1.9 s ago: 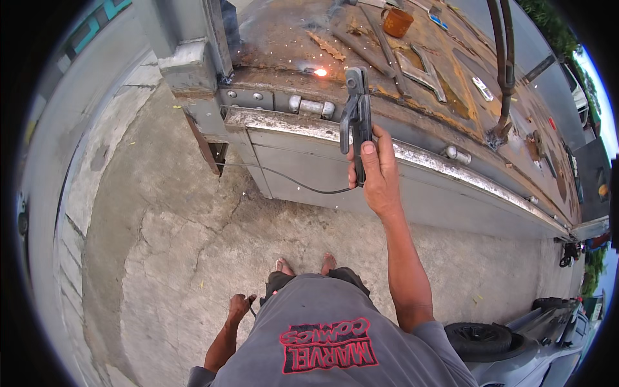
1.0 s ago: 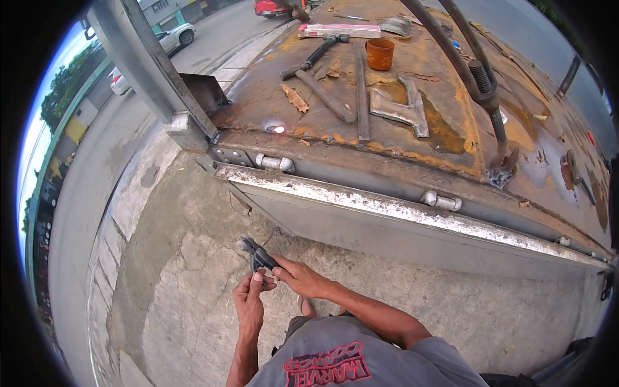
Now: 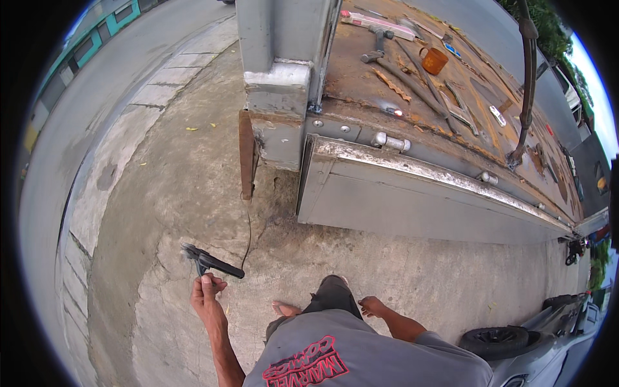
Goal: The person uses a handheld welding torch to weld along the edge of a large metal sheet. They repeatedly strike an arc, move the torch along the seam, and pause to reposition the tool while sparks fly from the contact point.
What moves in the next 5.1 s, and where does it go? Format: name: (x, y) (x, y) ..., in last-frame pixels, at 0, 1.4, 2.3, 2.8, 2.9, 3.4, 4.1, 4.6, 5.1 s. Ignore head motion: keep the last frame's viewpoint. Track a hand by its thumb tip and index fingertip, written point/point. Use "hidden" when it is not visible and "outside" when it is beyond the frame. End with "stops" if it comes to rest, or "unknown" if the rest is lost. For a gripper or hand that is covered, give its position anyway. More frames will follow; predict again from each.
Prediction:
black welding electrode holder with cable: (209, 261) (191, 128) (226, 120) (211, 131) (213, 123) (230, 108) (204, 139) (194, 190) (178, 227)
thin grey welding rod: hidden hidden hidden hidden hidden (255, 17) (196, 84) (163, 143) (140, 182)
left hand: (204, 276)/(214, 278) (178, 133)/(178, 143) (328, 22)/(327, 22) (351, 24)/(350, 25) (339, 20)/(339, 20) (231, 4)/(235, 7) (181, 104)/(182, 107) (153, 146)/(156, 150) (141, 186)/(145, 185)
right hand: (358, 301)/(359, 308) (170, 141)/(194, 139) (207, 113)/(222, 130) (199, 116)/(206, 138) (202, 109)/(210, 130) (210, 102)/(227, 117) (185, 133)/(206, 145) (179, 198)/(193, 203) (167, 242)/(181, 235)

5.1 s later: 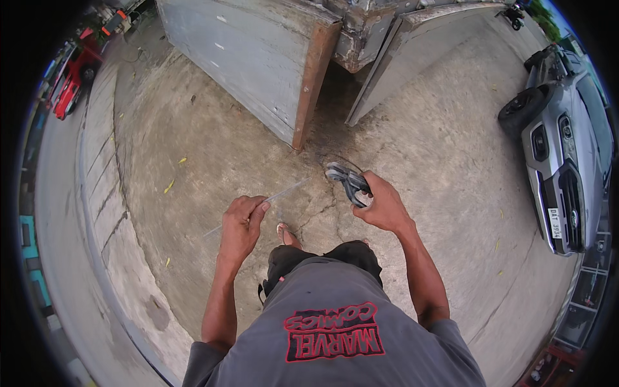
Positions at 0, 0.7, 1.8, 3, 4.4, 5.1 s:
black welding electrode holder with cable: (350, 182) (437, 190) (477, 114) (519, 64) (522, 50) (508, 43)
thin grey welding rod: (255, 206) (388, 201) (455, 103) (501, 8) (504, 9) (487, 7)
left hand: (265, 205)/(264, 201) (403, 199)/(396, 192) (454, 107)/(452, 95) (473, 97)/(454, 96) (510, 66)/(499, 40) (510, 43)/(503, 48)
right hand: (356, 207)/(360, 183) (446, 213)/(445, 189) (497, 134)/(471, 112) (531, 73)/(506, 59) (529, 56)/(513, 48) (503, 52)/(512, 47)

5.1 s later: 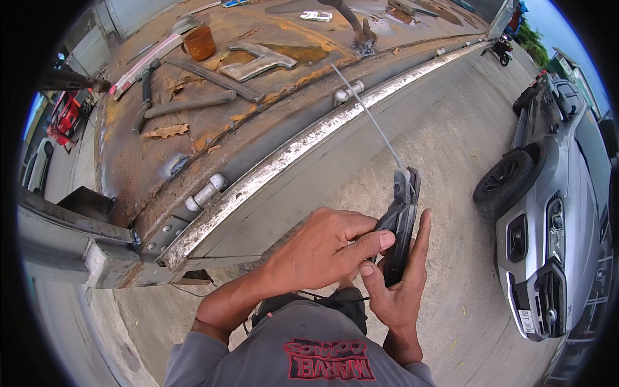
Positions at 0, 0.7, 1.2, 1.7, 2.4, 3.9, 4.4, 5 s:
black welding electrode holder with cable: (400, 221) (391, 220) (393, 195) (376, 213) (363, 200) (371, 199) (368, 178) (365, 175)
thin grey welding rod: (368, 113) (375, 109) (378, 98) (347, 110) (333, 109) (332, 103) (347, 95) (347, 101)
left hand: (388, 242)/(374, 244) (361, 235)/(364, 245) (365, 210)/(370, 216) (347, 236)/(349, 237) (336, 225)/(340, 231) (339, 226)/(343, 229) (331, 214)/(340, 192) (306, 220)/(315, 193)
right hand: (366, 260)/(425, 212) (345, 252)/(408, 220) (351, 229)/(408, 199) (338, 253)/(393, 211) (328, 244)/(386, 201) (329, 246)/(393, 201) (331, 222)/(395, 185) (328, 224)/(395, 185)

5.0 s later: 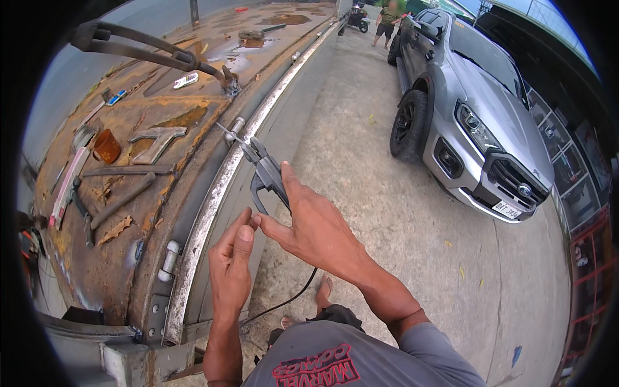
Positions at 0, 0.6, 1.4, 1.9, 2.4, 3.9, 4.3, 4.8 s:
black welding electrode holder with cable: (269, 175) (294, 212) (282, 234) (220, 243) (248, 204) (231, 294) (267, 265) (314, 199)
thin grey welding rod: (230, 133) (190, 179) (152, 235) (143, 286) (150, 228) (160, 322) (171, 263) (257, 139)
left hand: (246, 226)/(245, 211) (264, 276)/(234, 240) (282, 319)/(256, 312) (309, 333)/(287, 333) (312, 335)/(292, 336) (316, 346)/(303, 345) (325, 333)/(313, 330) (292, 258)/(280, 248)
right hand: (263, 222)/(296, 170) (291, 287)/(309, 186) (325, 316)/(286, 191) (266, 304)/(219, 211) (263, 279)/(254, 191) (263, 342)/(230, 286) (284, 325)/(264, 258) (282, 247)/(313, 198)

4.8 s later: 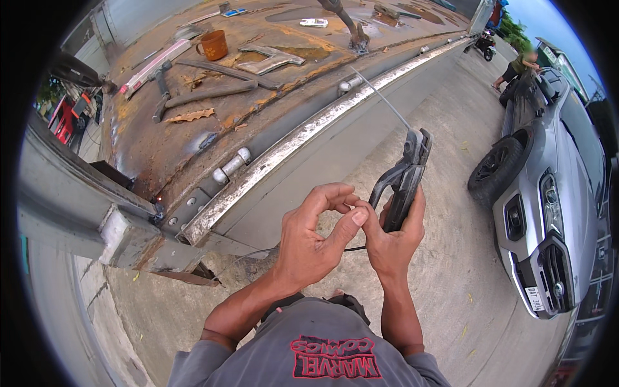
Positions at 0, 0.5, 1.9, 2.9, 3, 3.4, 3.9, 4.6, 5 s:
black welding electrode holder with cable: (406, 177) (384, 152) (373, 139) stops
thin grey welding rod: (381, 97) (357, 85) (346, 81) (347, 84) stops
left hand: (365, 217)/(356, 203) (350, 182)/(346, 170) (343, 165)/(341, 162) (347, 171)/(344, 167) stops
right hand: (354, 205)/(404, 177) (339, 178)/(387, 156) (335, 168)/(375, 139) (338, 176)/(382, 148) (339, 174)/(382, 147) (337, 172)/(378, 144) stops

